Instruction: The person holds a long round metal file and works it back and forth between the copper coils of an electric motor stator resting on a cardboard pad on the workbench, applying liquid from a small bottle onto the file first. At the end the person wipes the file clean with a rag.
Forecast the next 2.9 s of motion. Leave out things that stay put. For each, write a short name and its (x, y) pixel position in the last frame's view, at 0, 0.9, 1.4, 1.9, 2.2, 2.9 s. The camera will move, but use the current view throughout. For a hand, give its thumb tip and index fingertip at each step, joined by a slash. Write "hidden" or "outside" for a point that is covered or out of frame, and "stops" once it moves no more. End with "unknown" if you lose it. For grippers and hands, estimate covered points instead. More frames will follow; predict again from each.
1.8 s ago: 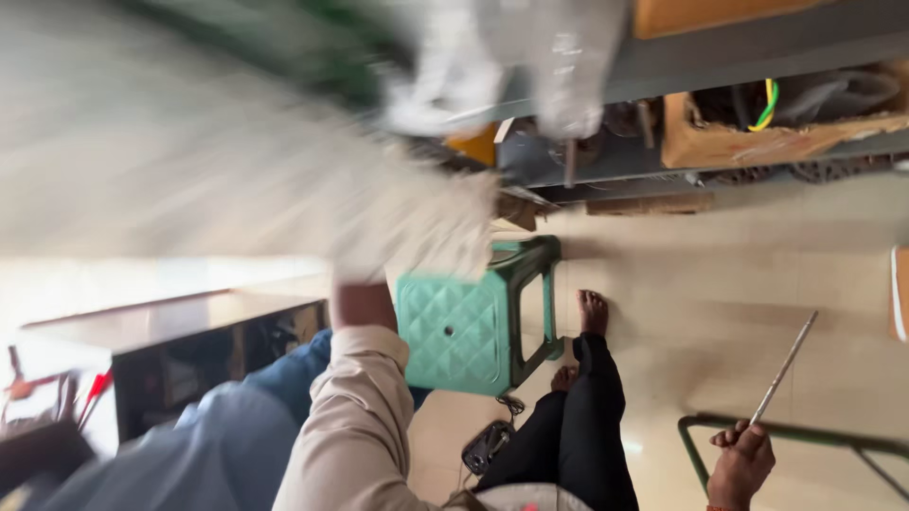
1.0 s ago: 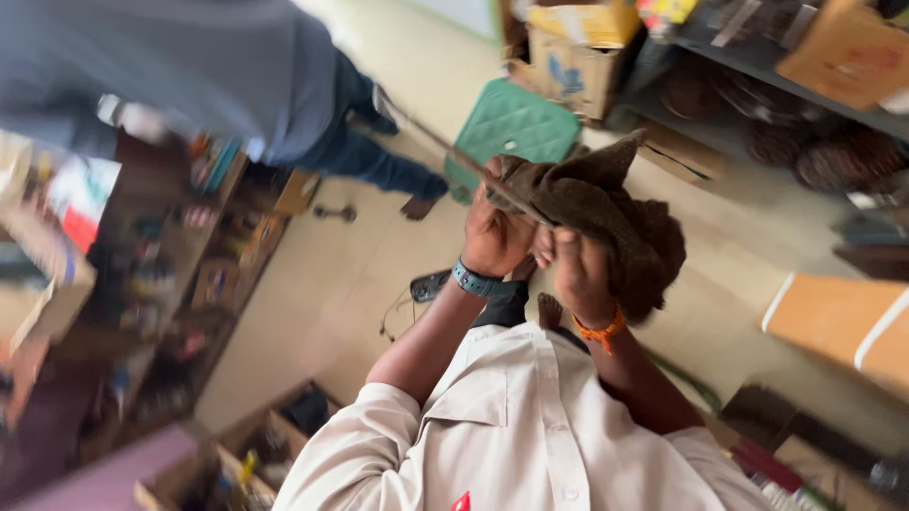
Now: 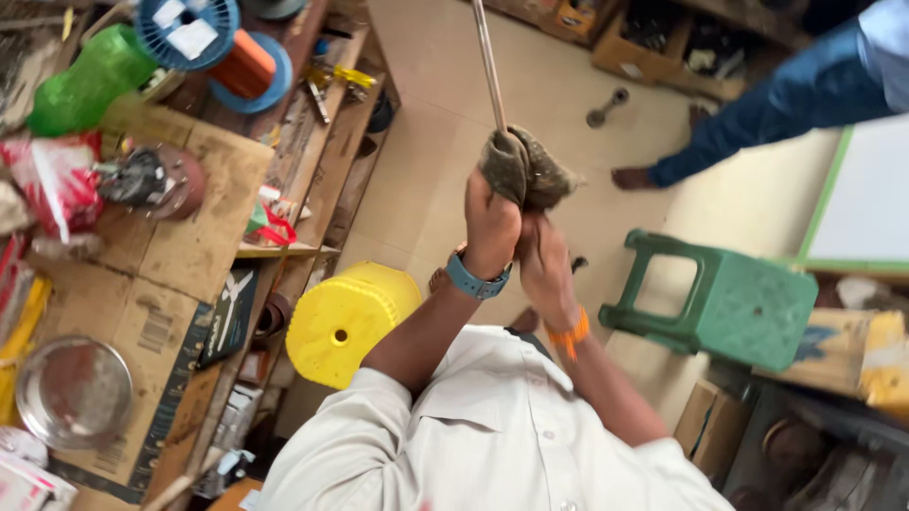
long metal file: (491, 78) (454, 176) (461, 108) (391, 247) (569, 121) outside
dark olive rag: (524, 168) (464, 183) (544, 200) (261, 208) (308, 174) (525, 32)
left hand: (509, 153)/(525, 163) (424, 158)/(453, 139) (529, 226)/(524, 178) (213, 204)/(227, 171) (266, 175)/(273, 149) (500, 53)/(511, 25)
right hand: (529, 234)/(519, 238) (541, 257)/(554, 284) (533, 235)/(530, 211) (495, 301)/(499, 300) (573, 217)/(559, 242) (516, 72)/(512, 85)

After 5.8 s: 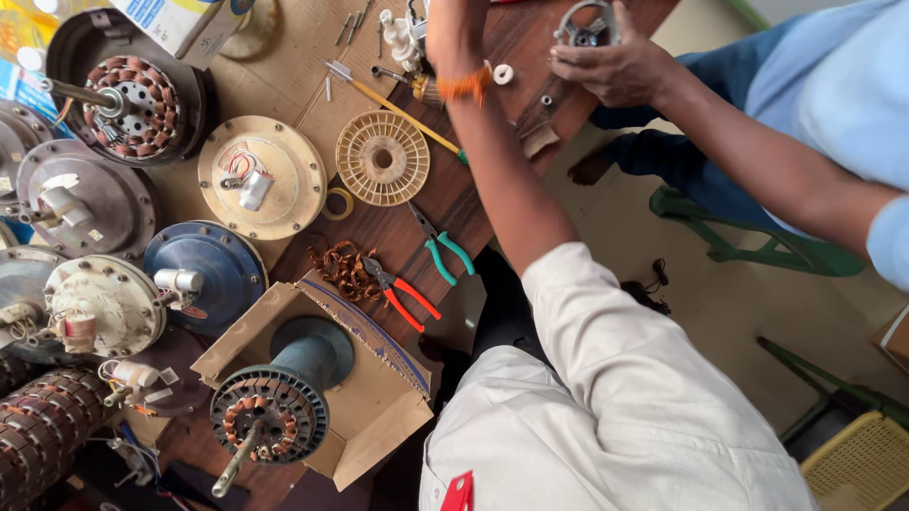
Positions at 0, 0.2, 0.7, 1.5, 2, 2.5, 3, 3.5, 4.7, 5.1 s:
long metal file: hidden hidden (215, 491) (246, 406) (256, 403) (236, 448) (226, 491) (226, 491) (237, 488) (241, 487)
dark olive rag: hidden (218, 508) (237, 480) (253, 431) (242, 449) stops
small white bottle with red cap: hidden (434, 88) (545, 282) (515, 322) (494, 311) (492, 294) (398, 366) outside outside (207, 505)
left hand: (218, 462)/(190, 469) (217, 456)/(190, 462) (257, 487)/(233, 482) (216, 451)/(204, 445) (282, 429)/(266, 433) (225, 480)/(220, 474) outside/(206, 509) outside outside outside/(236, 510)

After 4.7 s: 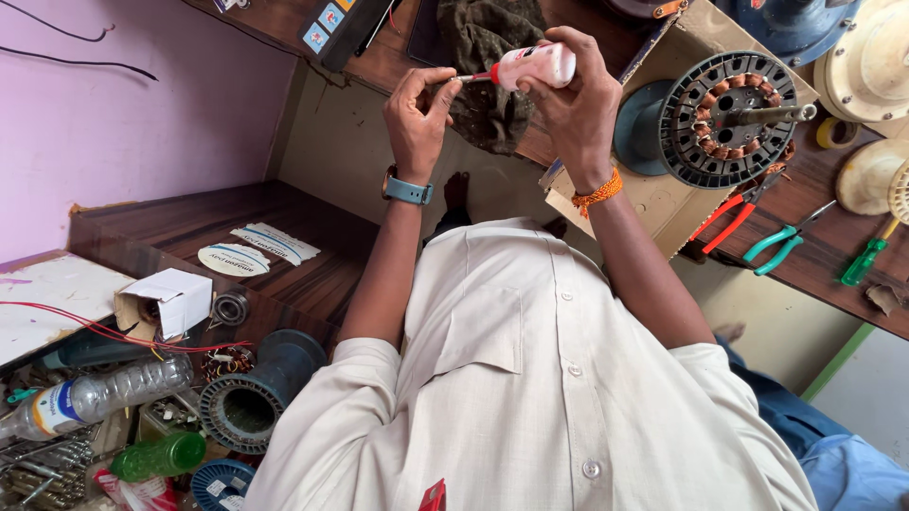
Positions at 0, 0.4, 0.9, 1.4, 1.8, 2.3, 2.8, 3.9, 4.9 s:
long metal file: (476, 78) (466, 80) (472, 81) (477, 73) (461, 67) (461, 45) (462, 84) (456, 40) (349, 36)
small white bottle with red cap: (535, 67) (541, 66) (554, 69) (573, 65) (636, 195) (849, 284) (855, 260) stops
left hand: (457, 80)/(453, 75) (453, 83)/(445, 82) (453, 84)/(439, 95) (439, 71)/(426, 94) (417, 53)/(401, 69) (428, 17)/(410, 29) (430, 106)/(425, 100) (418, 145)/(433, 143) (340, 118)/(372, 115)
right hand: (517, 81)/(553, 30) (528, 73)/(562, 29) (547, 55)/(574, 22) (599, 42)/(590, 34) (666, 216)/(634, 165) (828, 270)/(868, 279) (828, 246)/(903, 270) (725, 243)/(727, 236) (626, 297)/(623, 289)

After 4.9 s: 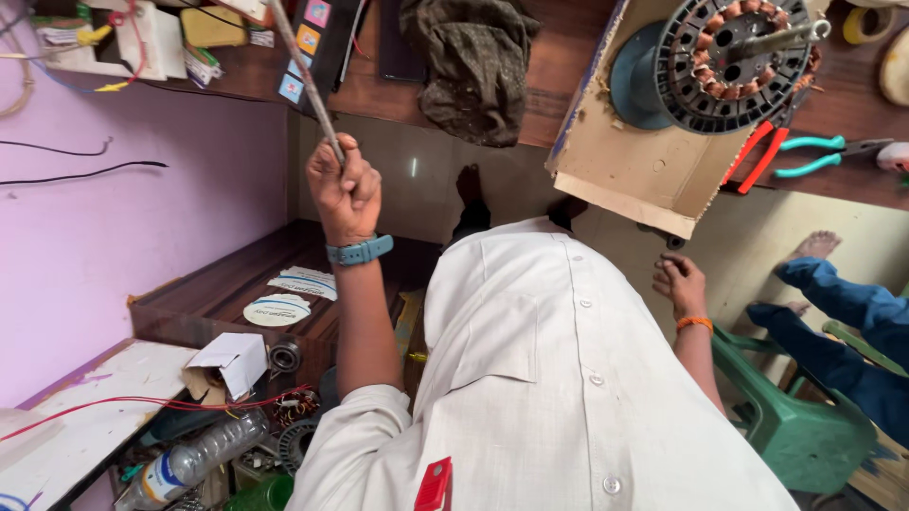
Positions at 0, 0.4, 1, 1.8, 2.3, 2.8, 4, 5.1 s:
long metal file: (305, 77) (394, 50) (575, 41) (654, 77) (504, 49) (401, 134) (348, 126) (353, 123)
left hand: (319, 158)/(349, 145) (389, 134)/(408, 144) (519, 119)/(546, 132) (566, 147)/(586, 165) (464, 135)/(488, 149) (391, 209)/(416, 210) (351, 199)/(376, 199) (347, 198)/(371, 200)
right hand: (658, 253)/(653, 245) (657, 259)/(653, 250) (665, 269)/(660, 260) (656, 276)/(651, 267) (669, 255)/(657, 236) outside outside outside

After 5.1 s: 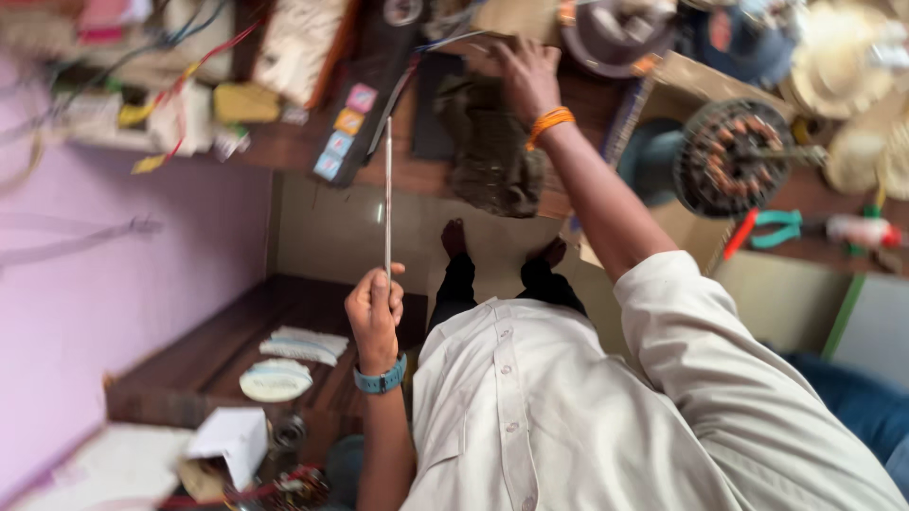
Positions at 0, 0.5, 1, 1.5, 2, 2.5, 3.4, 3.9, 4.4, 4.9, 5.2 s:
long metal file: (389, 202) (655, 232) (681, 193) (685, 196) (681, 213) (694, 220) (697, 220) (698, 218) (699, 228) (703, 226) (706, 224)
small off-white stick: hidden (813, 302) (752, 218) (689, 200) (696, 210) (725, 189) (691, 204) (687, 217) (691, 226) (711, 203) (693, 227)
left hand: (382, 273)/(403, 273) (576, 255)/(580, 270) (629, 249)/(623, 249) (645, 252)/(635, 250) (655, 257)/(646, 259) (668, 256)/(654, 254) (669, 253)/(661, 252) (669, 256)/(658, 257) (671, 265)/(659, 265) stops
right hand: (498, 47)/(486, 11) (796, 284)/(806, 275) (753, 228)/(761, 219) (700, 204)/(713, 199) (714, 207)/(724, 203) (720, 205)/(729, 201) (711, 202)/(720, 198) (711, 212)/(718, 209) (716, 213)/(721, 212) (726, 202)/(735, 203) (722, 215)/(727, 215)

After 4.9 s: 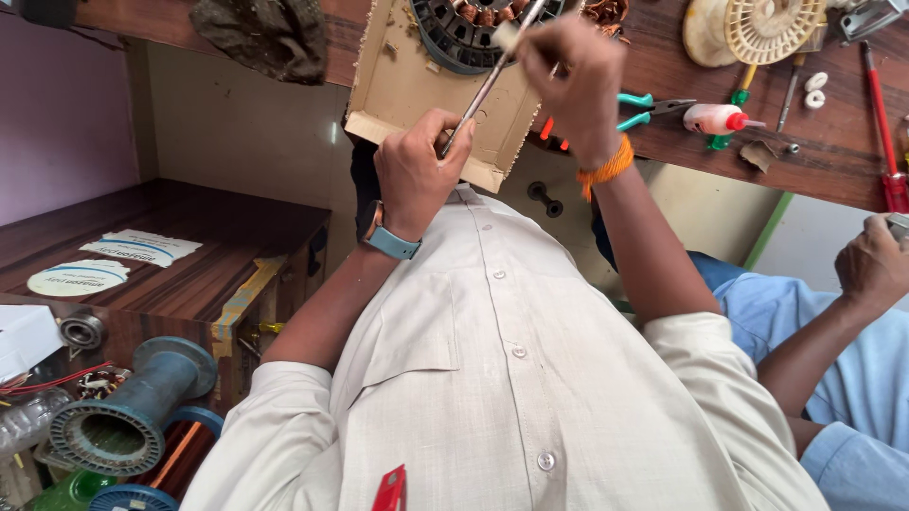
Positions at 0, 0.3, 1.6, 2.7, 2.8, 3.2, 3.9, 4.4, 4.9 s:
long metal file: (497, 71) (501, 68) (524, 52) (471, 34) (469, 31) (461, 38) (476, 53) stops
small off-white stick: (507, 38) (488, 72) (494, 67) (603, 42) (597, 44) outside (495, 92) stops
left hand: (471, 124)/(456, 130) (469, 127)/(454, 130) (468, 111)/(474, 130) (429, 100)/(431, 127) (427, 97)/(429, 124) (424, 102)/(429, 127) (445, 123)/(440, 148) (445, 131)/(429, 151) (447, 130)/(431, 152)
right hand: (525, 38)/(533, 38) (521, 57)/(524, 54) (521, 70)/(527, 51) (609, 54)/(615, 35) (605, 55)/(609, 38) (506, 7)/outside (485, 59)/(492, 61) (475, 67)/(485, 70) (483, 66)/(486, 65)

